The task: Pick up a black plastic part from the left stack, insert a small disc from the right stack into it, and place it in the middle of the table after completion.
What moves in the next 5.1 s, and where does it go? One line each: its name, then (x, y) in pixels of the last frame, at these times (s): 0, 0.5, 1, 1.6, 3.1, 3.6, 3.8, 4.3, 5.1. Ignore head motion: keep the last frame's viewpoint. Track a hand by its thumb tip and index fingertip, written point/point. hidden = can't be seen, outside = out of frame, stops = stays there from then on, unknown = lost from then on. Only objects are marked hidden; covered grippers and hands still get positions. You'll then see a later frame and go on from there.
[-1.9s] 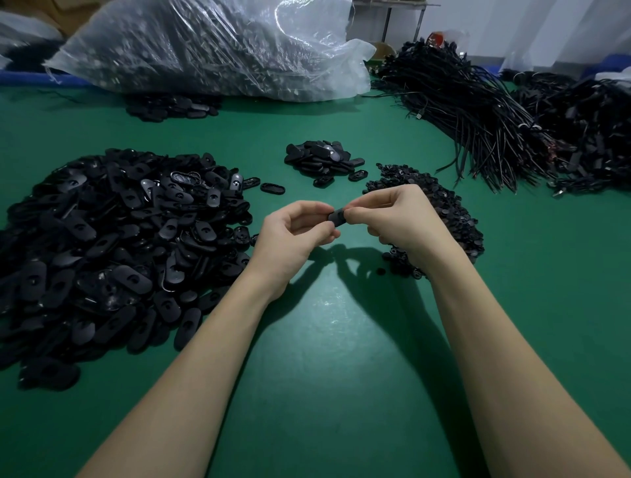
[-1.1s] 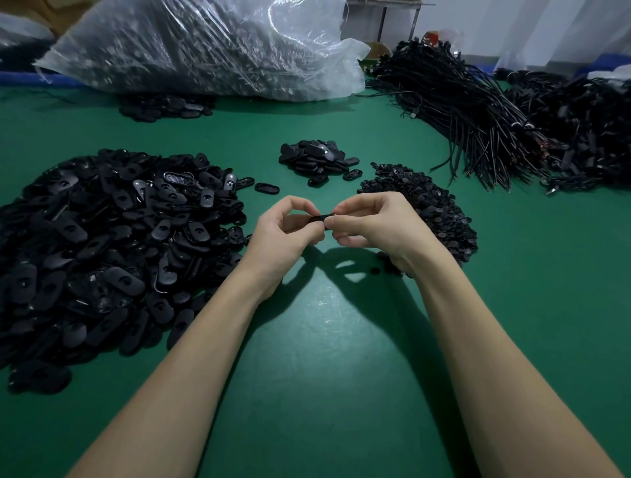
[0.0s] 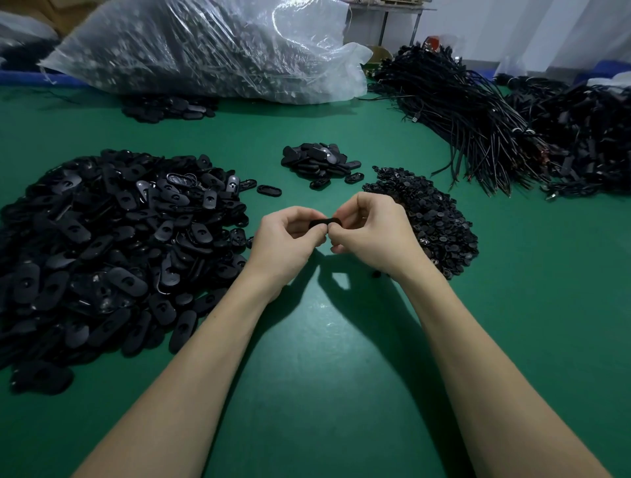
black oval plastic part: (324, 222) (320, 174) (323, 149) hidden hidden hidden hidden hidden hidden
black oval plastic part: hidden hidden hidden hidden (330, 217) (316, 208) (322, 207) (330, 213) (335, 215)
small black disc: (377, 274) (377, 274) (377, 274) (377, 274) (377, 274) (374, 272) (363, 243) (357, 231) (347, 211)
left hand: (324, 227)/(326, 222) (308, 208)/(307, 206) (310, 211)/(312, 210) (318, 222)/(327, 223) (318, 220)/(311, 212) (313, 218)/(313, 206) (316, 217)/(319, 202) (323, 212)/(323, 209) (325, 214)/(328, 209)
right hand: (334, 228)/(338, 224) (320, 174)/(324, 168) (327, 145)/(326, 146) (293, 207)/(283, 213) (358, 230)/(350, 215) (375, 272)/(376, 268) (362, 248)/(363, 244) (346, 215)/(351, 210) (348, 212)/(349, 208)

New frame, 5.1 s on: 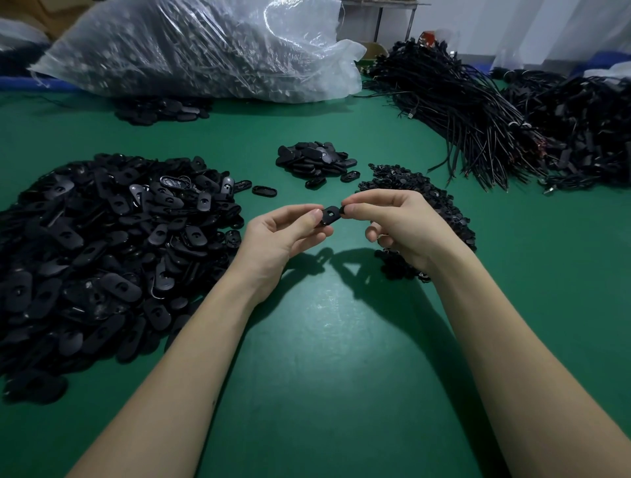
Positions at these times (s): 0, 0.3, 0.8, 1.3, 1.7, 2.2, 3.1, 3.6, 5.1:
black oval plastic part: (330, 215) (332, 217) (331, 220) (333, 223) (325, 225) (323, 226) (321, 178) (325, 154) hidden
left hand: (319, 214)/(323, 208) (324, 217)/(326, 210) (326, 222)/(329, 214) (324, 229)/(328, 222) (324, 232)/(329, 224) (324, 230)/(327, 225) (308, 210)/(305, 204) (314, 216)/(314, 213) unknown
right hand: (344, 211)/(344, 208) (342, 212)/(343, 211) (339, 217)/(340, 215) (333, 232)/(333, 222) (337, 233)/(338, 228) (334, 233)/(338, 230) (324, 183)/(327, 175) (322, 144)/(323, 145) unknown

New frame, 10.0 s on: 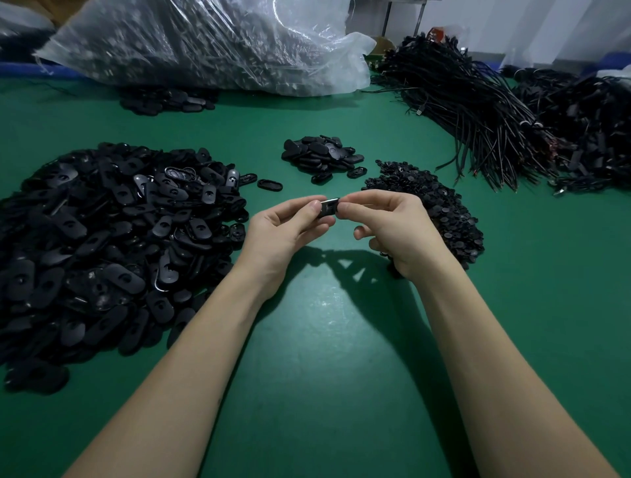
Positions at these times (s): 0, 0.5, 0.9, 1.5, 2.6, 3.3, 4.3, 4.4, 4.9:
left hand: (318, 205)/(326, 201) (323, 207)/(328, 201) (325, 210)/(329, 204) (327, 220)/(328, 211) (327, 222)/(330, 212) (326, 226)/(327, 219) (324, 217)/(327, 210) stops
right hand: (341, 206)/(342, 205) (340, 204)/(340, 208) (341, 204)/(340, 210) (331, 214)/(340, 208) (335, 222)/(339, 219) (337, 226)/(341, 226) (347, 217)/(347, 201) (344, 220)/(343, 208) (340, 219)/(331, 210)

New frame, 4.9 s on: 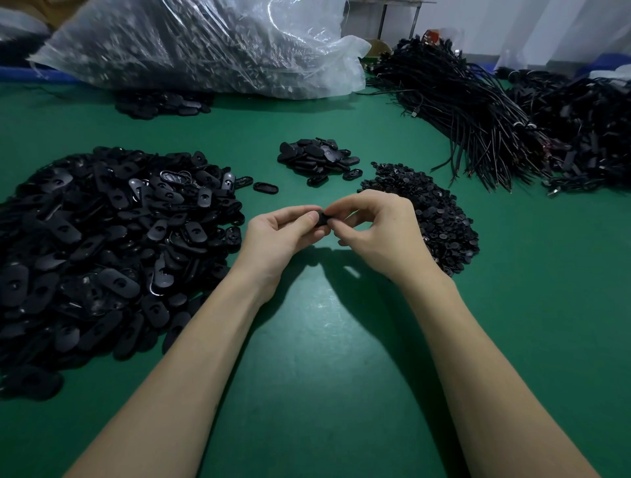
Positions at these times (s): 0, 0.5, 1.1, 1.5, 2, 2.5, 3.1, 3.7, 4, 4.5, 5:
black oval plastic part: (322, 218) (326, 213) (326, 213) (324, 210) (329, 212) (332, 217) (326, 220) (317, 219) (319, 219) (321, 217) (320, 166)
left hand: (315, 217)/(321, 212) (312, 213)/(320, 209) (313, 218)/(318, 210) (309, 217)/(321, 207) (316, 217)/(323, 210) (322, 218)/(331, 210) (314, 220)/(326, 215) (322, 226)/(326, 218) (321, 228)/(326, 220) (321, 226)/(324, 220) (313, 212)/(311, 208)
right hand: (336, 221)/(326, 213) (340, 210)/(342, 206) (345, 213)/(345, 205) (342, 215)/(361, 204) (344, 212)/(366, 202) (344, 216)/(365, 206) (334, 219)/(349, 213) (332, 221)/(330, 219) (331, 224)/(333, 219) (334, 225)/(334, 220) (330, 170)/(326, 162)

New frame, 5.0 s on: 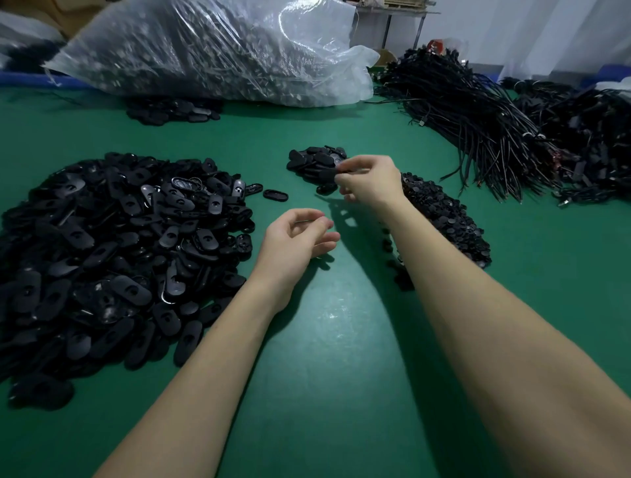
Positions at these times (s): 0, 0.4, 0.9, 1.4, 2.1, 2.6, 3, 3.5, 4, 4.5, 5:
black oval plastic part: (244, 245) (244, 245) (244, 245) (242, 241) (344, 233) (343, 237) (341, 235) (339, 227) (334, 227) (337, 224) (340, 223)
small black disc: hidden hidden hidden hidden hidden hidden hidden hidden hidden (387, 233) (403, 228)
left hand: (324, 221)/(323, 217) (326, 221)/(328, 222) (330, 240)/(345, 244) (322, 238)/(332, 238) (339, 242)/(341, 216) (346, 244)/(347, 230) (341, 243)/(339, 230) (336, 229)/(341, 209) (330, 224)/(323, 217) (329, 224)/(321, 219) (332, 224)/(326, 215)
right hand: (341, 179)/(337, 170) (344, 171)/(336, 170) (264, 234)/(262, 231) (249, 237)/(239, 235) (354, 241)/(354, 235) (357, 235)/(351, 231) (402, 234)/(391, 231) (389, 236)/(386, 232) (392, 234)/(386, 235) (392, 230)/(384, 226) (408, 222)/(403, 216)

